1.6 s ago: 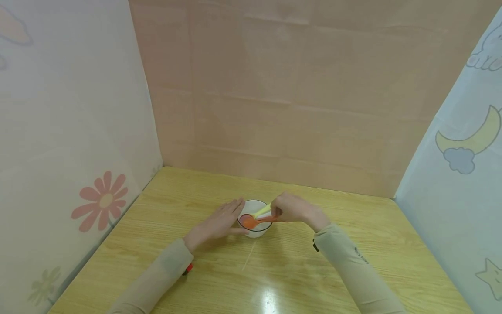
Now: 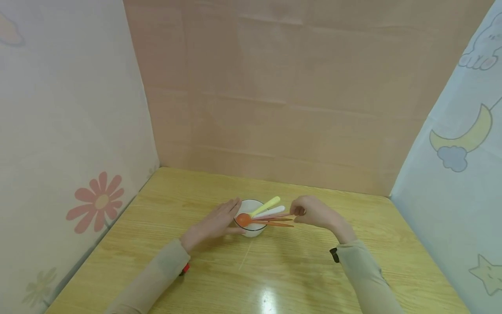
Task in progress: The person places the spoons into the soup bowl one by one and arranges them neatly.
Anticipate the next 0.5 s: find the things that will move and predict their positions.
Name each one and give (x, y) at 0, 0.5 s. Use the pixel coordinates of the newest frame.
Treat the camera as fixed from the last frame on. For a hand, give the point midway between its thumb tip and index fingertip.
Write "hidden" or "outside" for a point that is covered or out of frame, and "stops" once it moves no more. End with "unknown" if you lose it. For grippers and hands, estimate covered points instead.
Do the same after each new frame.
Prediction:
right hand: (298, 221) (311, 223)

